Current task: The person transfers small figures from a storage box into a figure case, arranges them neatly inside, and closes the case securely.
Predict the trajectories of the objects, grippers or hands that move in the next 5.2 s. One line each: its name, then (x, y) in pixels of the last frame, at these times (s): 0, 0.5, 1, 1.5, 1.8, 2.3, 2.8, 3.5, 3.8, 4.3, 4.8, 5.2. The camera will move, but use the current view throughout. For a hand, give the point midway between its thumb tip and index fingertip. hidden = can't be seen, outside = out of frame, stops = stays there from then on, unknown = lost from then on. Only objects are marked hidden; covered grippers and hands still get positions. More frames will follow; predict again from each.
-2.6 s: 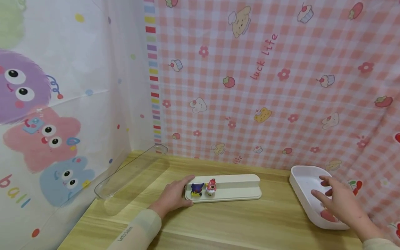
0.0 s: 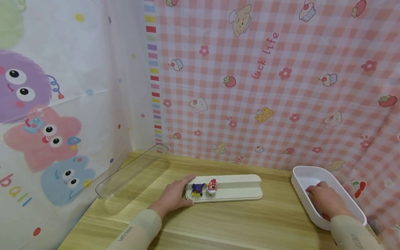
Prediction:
orange figure with white hat: (316, 195) (314, 192) (318, 195) (317, 196) (317, 196) (316, 197) (317, 197) (324, 185) (325, 180) (306, 175) (283, 170) (268, 170)
right hand: (302, 189) (305, 187) (316, 186) (316, 186) (314, 186) (315, 188) (315, 188) (322, 178) (323, 173) (304, 169) (281, 165) (266, 166)

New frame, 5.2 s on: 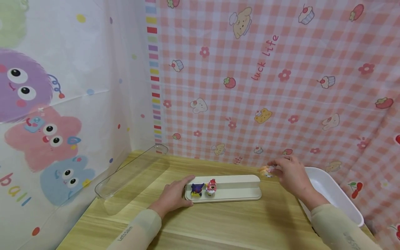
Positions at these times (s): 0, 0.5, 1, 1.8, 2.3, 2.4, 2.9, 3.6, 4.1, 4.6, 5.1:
orange figure with white hat: (267, 171) (251, 175) (239, 178) (228, 184) (225, 187) stops
right hand: (265, 166) (250, 170) (239, 173) (227, 178) (225, 180) stops

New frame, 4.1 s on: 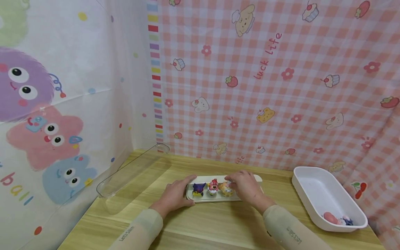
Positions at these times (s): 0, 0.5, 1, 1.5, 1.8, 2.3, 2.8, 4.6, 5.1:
pink and white figure: (332, 218) (332, 218) (332, 218) (332, 218) (332, 218) (332, 218) (332, 218) (323, 209) (321, 206)
right hand: (224, 180) (225, 180) (225, 178) (234, 175) (248, 173) (281, 175) (309, 180) (314, 206) (313, 201)

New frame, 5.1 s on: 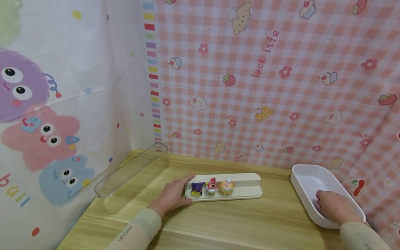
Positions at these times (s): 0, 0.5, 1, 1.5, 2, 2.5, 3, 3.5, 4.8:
pink and white figure: (319, 203) (320, 198) (320, 198) (320, 198) (320, 197) (324, 196) (325, 186) (313, 179) (264, 178)
right hand: (312, 199) (314, 191) (314, 193) (315, 194) (315, 194) (318, 191) (319, 181) (307, 175) (261, 175)

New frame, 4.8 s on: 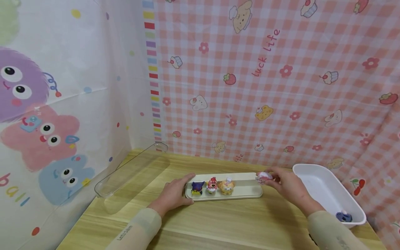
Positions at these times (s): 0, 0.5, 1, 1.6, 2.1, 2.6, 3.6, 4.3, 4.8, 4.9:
pink and white figure: (264, 178) (251, 182) (246, 186) stops
right hand: (261, 175) (248, 179) (242, 182) (241, 182) (241, 182) (241, 182) (240, 181) (249, 178) (282, 177) (291, 177)

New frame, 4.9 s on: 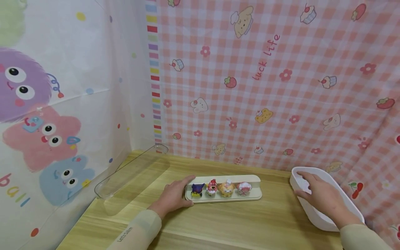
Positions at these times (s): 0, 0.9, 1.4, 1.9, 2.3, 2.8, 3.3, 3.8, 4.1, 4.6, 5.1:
dark blue-purple figure: hidden hidden hidden (327, 209) (321, 205) (319, 201) (319, 193) (318, 193) (316, 199) stops

